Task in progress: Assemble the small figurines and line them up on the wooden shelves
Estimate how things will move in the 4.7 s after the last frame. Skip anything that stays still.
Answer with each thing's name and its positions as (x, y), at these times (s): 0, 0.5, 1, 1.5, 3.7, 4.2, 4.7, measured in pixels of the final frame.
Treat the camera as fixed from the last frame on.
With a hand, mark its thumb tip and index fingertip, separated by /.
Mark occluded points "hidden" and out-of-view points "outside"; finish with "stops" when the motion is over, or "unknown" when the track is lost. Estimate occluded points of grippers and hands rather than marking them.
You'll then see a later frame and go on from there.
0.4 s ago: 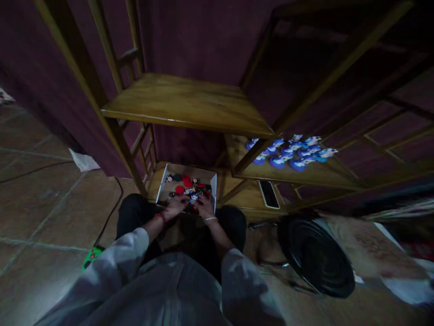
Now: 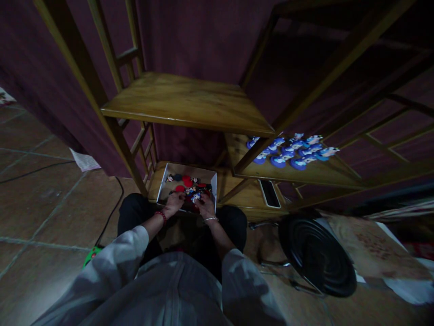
left hand: (183, 200)/(186, 197) (172, 193)/(175, 191) (185, 196)/(189, 193) (184, 198)/(190, 192) unknown

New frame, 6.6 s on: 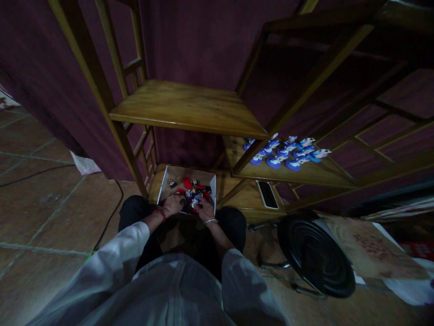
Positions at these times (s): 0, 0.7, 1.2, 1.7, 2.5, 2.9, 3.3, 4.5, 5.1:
blue and white figurine: (195, 203) (191, 201) (191, 200) (190, 200) (191, 200) (191, 200) (193, 199) (205, 198) (203, 196)
round light blue base: hidden hidden hidden hidden (209, 202) (209, 202) hidden (197, 199) (197, 199)
right hand: (195, 205)/(195, 199) (191, 205)/(191, 199) (192, 204)/(192, 198) (191, 205)/(190, 198) (191, 204)/(191, 197) (191, 204)/(191, 198) (193, 203)/(192, 196) (205, 201)/(205, 193) (202, 200)/(203, 193)

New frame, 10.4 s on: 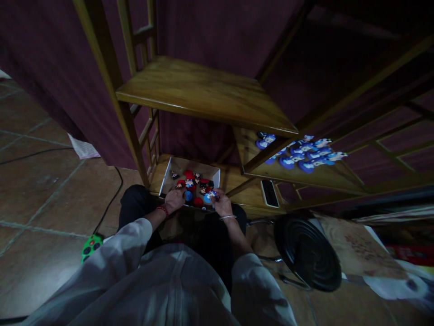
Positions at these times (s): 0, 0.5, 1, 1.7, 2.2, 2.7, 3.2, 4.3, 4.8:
blue and white figurine: hidden (205, 196) (195, 194) (194, 194) (194, 196) stops

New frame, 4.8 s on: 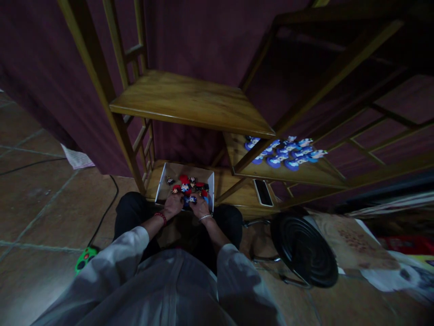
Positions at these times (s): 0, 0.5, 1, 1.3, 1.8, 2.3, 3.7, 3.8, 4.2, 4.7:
blue and white figurine: (193, 199) (193, 199) (195, 198) (196, 197) (195, 196) (194, 196) (197, 193) (197, 192) (198, 189) (199, 189)
round blue base: (187, 200) (187, 200) (187, 198) (187, 196) (187, 196) (187, 196) (188, 196) (188, 194) (189, 190) (189, 189)
right hand: (192, 202)/(190, 196) (191, 203)/(190, 197) (192, 200)/(191, 194) (192, 199)/(192, 194) (192, 198)/(193, 194) (192, 197)/(192, 194) (193, 196)/(193, 192) (193, 196)/(193, 191) (195, 191)/(195, 185) (196, 190)/(196, 185)

